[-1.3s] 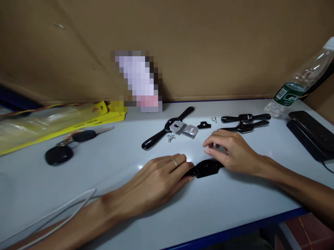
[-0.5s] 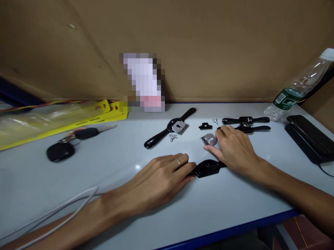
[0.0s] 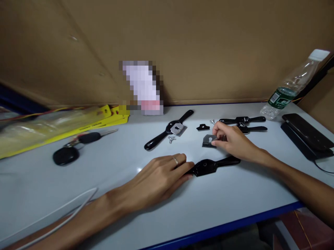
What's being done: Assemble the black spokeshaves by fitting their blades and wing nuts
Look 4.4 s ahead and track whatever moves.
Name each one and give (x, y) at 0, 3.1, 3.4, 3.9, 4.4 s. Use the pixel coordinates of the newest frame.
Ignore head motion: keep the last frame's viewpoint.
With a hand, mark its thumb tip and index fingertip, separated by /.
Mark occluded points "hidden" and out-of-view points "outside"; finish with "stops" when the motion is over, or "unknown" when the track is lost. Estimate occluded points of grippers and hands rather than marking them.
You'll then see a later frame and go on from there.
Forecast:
black spokeshave body: (205, 167) (204, 154) (205, 159) stops
slotted steel blade: (210, 141) hidden (206, 154) stops
left hand: (191, 173)/(193, 168) (193, 164)/(197, 151) (192, 163)/(196, 157) (189, 162)/(194, 158) (188, 161)/(195, 158)

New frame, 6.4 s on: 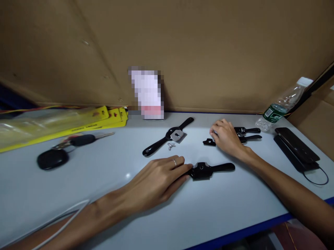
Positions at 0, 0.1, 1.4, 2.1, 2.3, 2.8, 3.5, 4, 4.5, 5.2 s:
black spokeshave body: (201, 170) (202, 170) (200, 171) (200, 172) (200, 172) (200, 171) (193, 169) (190, 168) (183, 169) (183, 176)
silver wing nut: hidden hidden (202, 165) (199, 166) (197, 165) (193, 167) (187, 166) (183, 164) hidden hidden
left hand: (187, 174)/(193, 170) (187, 174)/(193, 169) (190, 175)/(194, 167) (189, 173)/(194, 169) (189, 174)/(193, 170) (189, 174)/(192, 169) (179, 174)/(180, 172) (175, 175)/(168, 178) (184, 180)/(173, 169) (189, 186)/(177, 172)
right hand: (212, 132)/(210, 136) (213, 132)/(211, 135) (204, 163)/(205, 168) (201, 163)/(203, 170) (200, 163)/(201, 170) (198, 166)/(196, 171) (191, 162)/(190, 167) (184, 163)/(187, 165) (179, 166)/(183, 169) (183, 164)/(191, 168)

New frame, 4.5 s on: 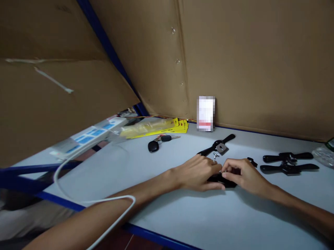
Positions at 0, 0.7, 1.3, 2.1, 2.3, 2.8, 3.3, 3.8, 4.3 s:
black spokeshave body: (224, 180) (224, 186) (228, 186) (230, 193) (231, 192) (231, 187) stops
silver wing nut: hidden hidden (227, 181) (233, 187) (233, 184) stops
left hand: (226, 190)/(215, 177) (229, 198)/(218, 180) (229, 195)/(218, 181) (235, 204)/(224, 188) (232, 201)/(223, 186) (229, 195)/(216, 187) (227, 194)/(221, 184) (228, 194)/(218, 185) (228, 195)/(222, 183)
right hand: (223, 175)/(225, 179) (226, 174)/(232, 181) (223, 177)/(233, 180) (231, 182)/(230, 186) (236, 183)/(232, 181) (244, 193)/(237, 191) (247, 191)/(237, 190) (247, 191)/(238, 190) (244, 191)/(234, 184)

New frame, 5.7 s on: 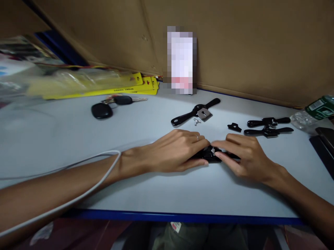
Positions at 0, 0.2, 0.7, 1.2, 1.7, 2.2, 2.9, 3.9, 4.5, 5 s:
left hand: (210, 162)/(203, 151) (209, 162)/(205, 149) (209, 160)/(206, 149) (209, 162)/(207, 148) (209, 161)/(207, 147) (210, 161)/(206, 149) (207, 160)/(196, 156) stops
right hand: (218, 149)/(213, 147) (218, 156)/(218, 161) (225, 149)/(215, 152) (227, 148)/(215, 147) (225, 150)/(215, 151) (225, 148)/(217, 151) (227, 149)/(215, 149) (226, 148)/(216, 150) (226, 151)/(216, 154) (224, 154)/(216, 159)

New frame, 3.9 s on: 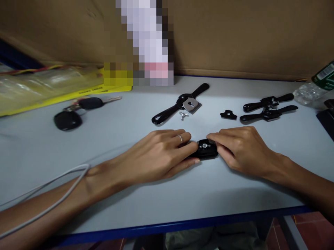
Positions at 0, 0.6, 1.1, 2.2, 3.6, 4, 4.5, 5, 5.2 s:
left hand: (199, 158)/(187, 154) (200, 158)/(189, 153) (200, 158)/(188, 153) (201, 159)/(189, 153) (202, 162)/(192, 148) (202, 162)/(194, 147) (203, 163)/(193, 152) stops
right hand: (221, 141)/(211, 144) (220, 145)/(209, 150) (217, 149)/(211, 156) (214, 148)/(210, 156) (208, 149)/(199, 142) (206, 150)/(201, 144) (204, 151)/(206, 147) stops

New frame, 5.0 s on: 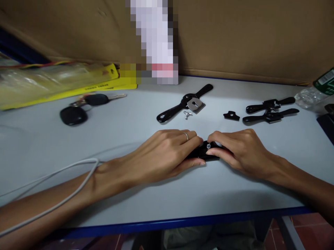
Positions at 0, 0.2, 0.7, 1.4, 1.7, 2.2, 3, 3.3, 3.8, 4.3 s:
black spokeshave body: (210, 151) (210, 151) (210, 151) (236, 132) (242, 124) (246, 120) stops
silver wing nut: (209, 146) (209, 146) (249, 116) stops
small black cap plate: (232, 116) (232, 116) (199, 126) (183, 129) stops
black spokeshave body: (188, 101) (188, 101) (188, 101) (188, 102) (186, 103) (210, 125) (220, 174) stops
slotted steel blade: (195, 105) (195, 105) (195, 105) (195, 105) (195, 105) (195, 105) (195, 105) (195, 105) (214, 130) (214, 130)
left hand: (208, 161)/(196, 151) (207, 162)/(196, 151) (207, 162)/(199, 149) (176, 110)/(174, 104) (174, 111)/(169, 108) (188, 132)/(181, 131) (207, 172)/(193, 173) stops
right hand: (207, 149)/(211, 148) (208, 149)/(211, 147) (221, 129)/(211, 118) (230, 135)/(227, 134) (238, 124)/(237, 124) (254, 103)/(243, 102) (214, 126)/(222, 141) (213, 129)/(203, 123) (220, 134)/(209, 126) (215, 136)/(213, 129)

